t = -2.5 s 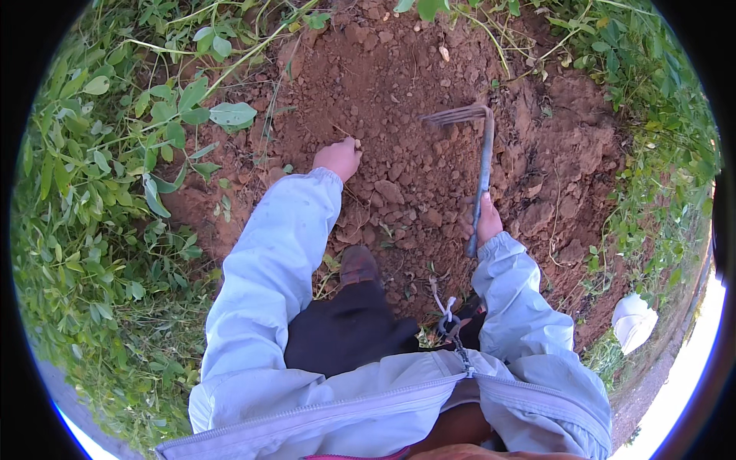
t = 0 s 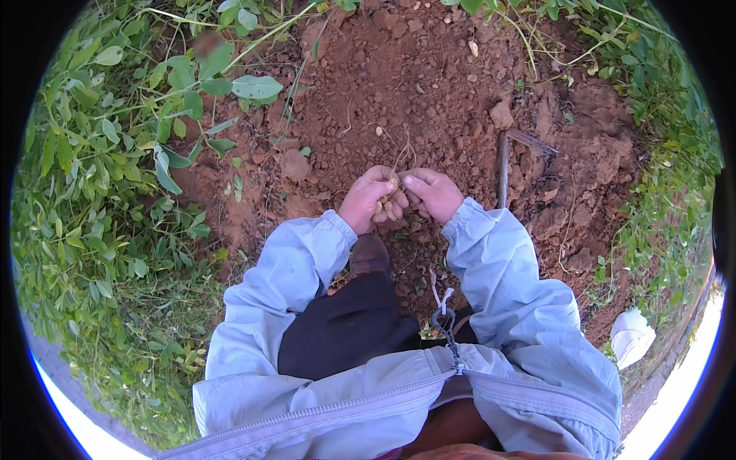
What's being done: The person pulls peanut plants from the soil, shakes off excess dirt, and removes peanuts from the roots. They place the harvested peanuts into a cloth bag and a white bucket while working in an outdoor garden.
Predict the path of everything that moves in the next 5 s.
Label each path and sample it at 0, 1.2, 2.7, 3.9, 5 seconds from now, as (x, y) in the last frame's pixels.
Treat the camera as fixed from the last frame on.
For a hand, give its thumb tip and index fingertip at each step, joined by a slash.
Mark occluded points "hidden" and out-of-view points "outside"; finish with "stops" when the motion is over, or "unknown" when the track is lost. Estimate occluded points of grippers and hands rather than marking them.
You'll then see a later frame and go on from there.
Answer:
metal hand rake: (504, 167) (504, 167) (504, 167) (406, 64) (427, 183)
handful of peanuts: (385, 198) (399, 206) (392, 181) (244, 93) (261, 134)
left hand: (389, 180)/(394, 180) (402, 182)/(410, 177) (390, 159)/(405, 174) (224, 74)/(236, 59) (244, 121)/(253, 113)
right hand: (409, 174)/(401, 182) (408, 185)/(398, 178) (424, 174)/(418, 150) (413, 129)/(404, 146) (461, 237)/(452, 256)

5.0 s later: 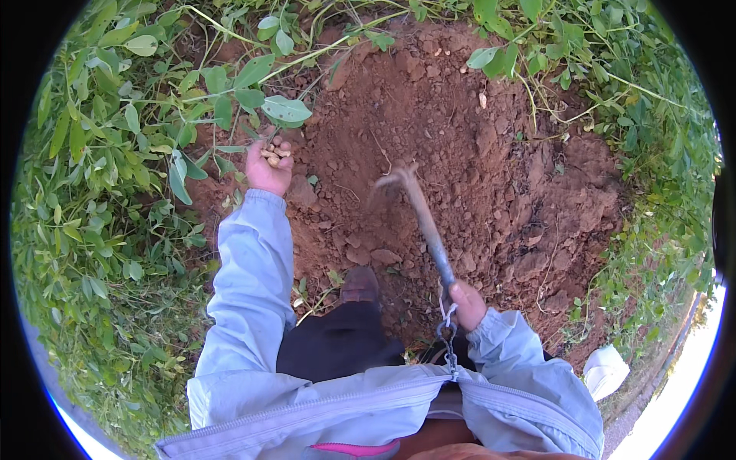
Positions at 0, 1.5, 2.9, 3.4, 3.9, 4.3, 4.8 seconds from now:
metal hand rake: (425, 224) (488, 173) (467, 167) (460, 257) stops
handful of peanuts: (273, 153) (391, 174) (386, 194) (443, 124) (457, 123) (445, 117) (453, 105)
left hand: (258, 136)/(268, 130) (389, 176)/(385, 171) (393, 192)/(394, 196) (451, 105)/(445, 113) (459, 103)/(458, 113) (449, 93)/(447, 102) (461, 82)/(454, 96)
right hand: (452, 278)/(441, 293) (490, 233)/(470, 250) (476, 237)/(476, 236) (456, 305)/(451, 310) (448, 308)/(442, 311) stops

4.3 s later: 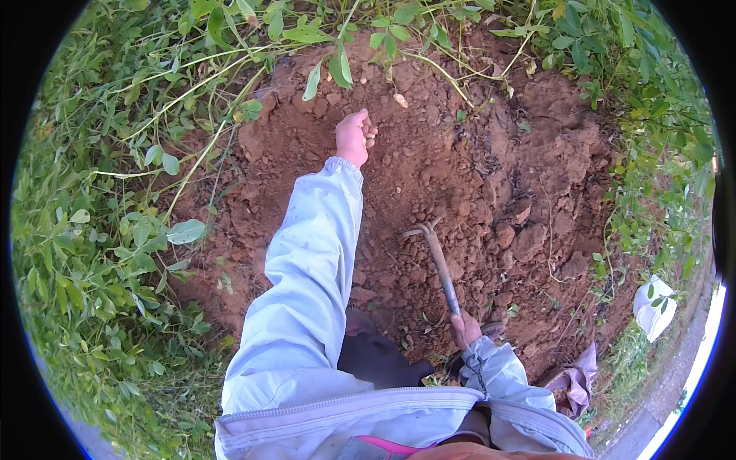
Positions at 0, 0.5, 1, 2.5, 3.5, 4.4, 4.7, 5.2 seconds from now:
metal hand rake: (440, 264) (443, 267) (441, 253) (456, 213) (607, 293) (579, 313) stops
handful of peanuts: (369, 135) (358, 127) (410, 275) (378, 321) (547, 303) (598, 331) (596, 331) (550, 399)
left hand: (362, 109)/(364, 120) (354, 99)/(354, 118) (431, 281)/(421, 279) (380, 291)/(392, 316) (562, 280)/(551, 297) (594, 337)/(602, 330) (570, 292)/(572, 289) (585, 310)/(583, 311)
right hand: (452, 315)/(451, 320) (453, 316)/(452, 321) (444, 276)/(422, 265) (459, 269)/(459, 272) (600, 326)/(595, 321) (607, 318)/(607, 316) (607, 318)/(609, 315) (557, 404)/(561, 397)

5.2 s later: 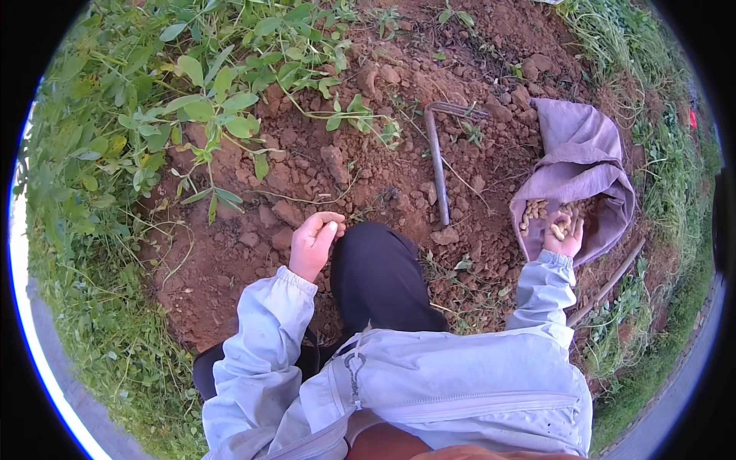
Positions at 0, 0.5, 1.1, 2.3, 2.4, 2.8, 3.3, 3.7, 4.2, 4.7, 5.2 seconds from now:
metal hand rake: (436, 149) (436, 149) (441, 142) (328, 53) (339, 83) (424, 91) (336, 108) (364, 80) stops
peanut plant with pods: hidden hidden hidden hidden hidden hidden (180, 130) (180, 130) (170, 126) (196, 75) (203, 74)
left hand: (332, 223)/(341, 218) (355, 176)/(361, 170) (193, 64)/(197, 26) (169, 129)/(159, 102) (168, 133)/(157, 110) (172, 136)/(161, 119) (176, 140)/(160, 118) (282, 123)/(284, 111) (150, 96)/(148, 84) (276, 98)/(289, 91) (200, 15)/(205, 18)
right hand: (582, 220)/(575, 209) (470, 186)/(479, 172) (447, 187)/(454, 182) (349, 86)/(357, 96) (358, 116)/(368, 127) (451, 147)/(437, 167) (358, 134)/(353, 152) (362, 126)/(371, 117) (272, 131)/(278, 128) (295, 44)/(294, 45) (254, 108)/(254, 109)

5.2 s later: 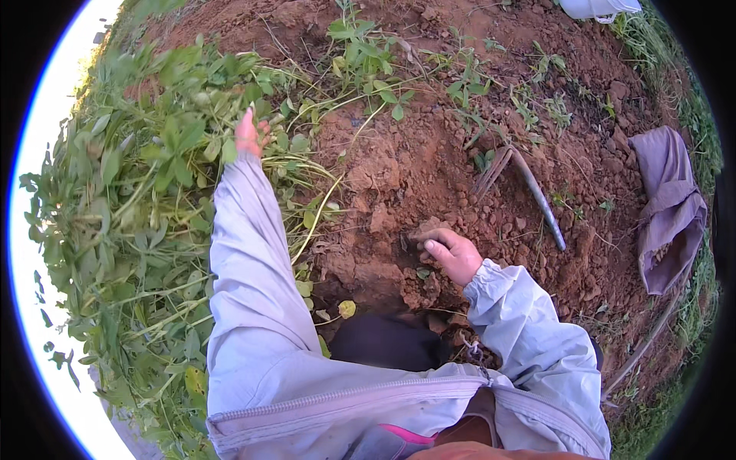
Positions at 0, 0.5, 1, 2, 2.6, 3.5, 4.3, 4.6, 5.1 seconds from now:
peanut plant with pods: (282, 172) (301, 172) (305, 174) (312, 203) (322, 220) (320, 223) (376, 260) (425, 212) (465, 194)
left hand: (259, 101)/(264, 103) (396, 159)/(398, 149) (320, 142)/(302, 138) (335, 199)/(304, 200) (331, 204)/(317, 210) (322, 214)/(311, 224) (408, 304)/(385, 301) (491, 294)/(462, 280) (498, 244)/(481, 236)
right hand: (431, 243)/(424, 238) (371, 250)/(369, 250) (359, 275)/(355, 281) (313, 224)/(292, 224) (337, 240)/(333, 249) (331, 255)/(340, 264) (412, 356)/(409, 354) (460, 343)/(452, 316) (500, 290)/(491, 280)

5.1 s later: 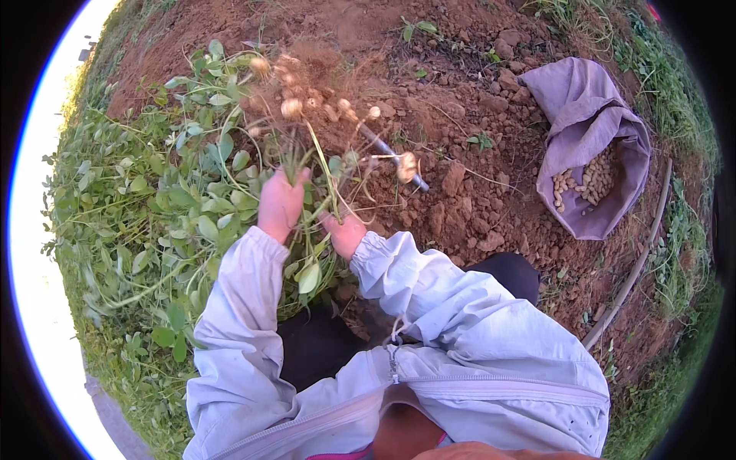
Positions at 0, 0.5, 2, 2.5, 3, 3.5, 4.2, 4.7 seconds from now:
peanut plant with pods: (301, 149) (338, 181) (299, 239) (108, 367) (191, 309) (310, 241) (334, 262) (335, 248)
left hand: (304, 174)/(298, 173) (345, 197)/(332, 201) (293, 262)/(276, 244) (97, 411)/(91, 396) (195, 332)/(184, 316) (316, 258)/(306, 243) (348, 257)/(342, 249) (344, 260)/(342, 249)
right hand: (320, 217)/(322, 212) (353, 233)/(352, 225) (327, 309)/(318, 281) (333, 314)/(327, 302) (350, 300)/(347, 290) (384, 222)/(380, 220) (252, 224)/(248, 228) (266, 153)/(263, 150)

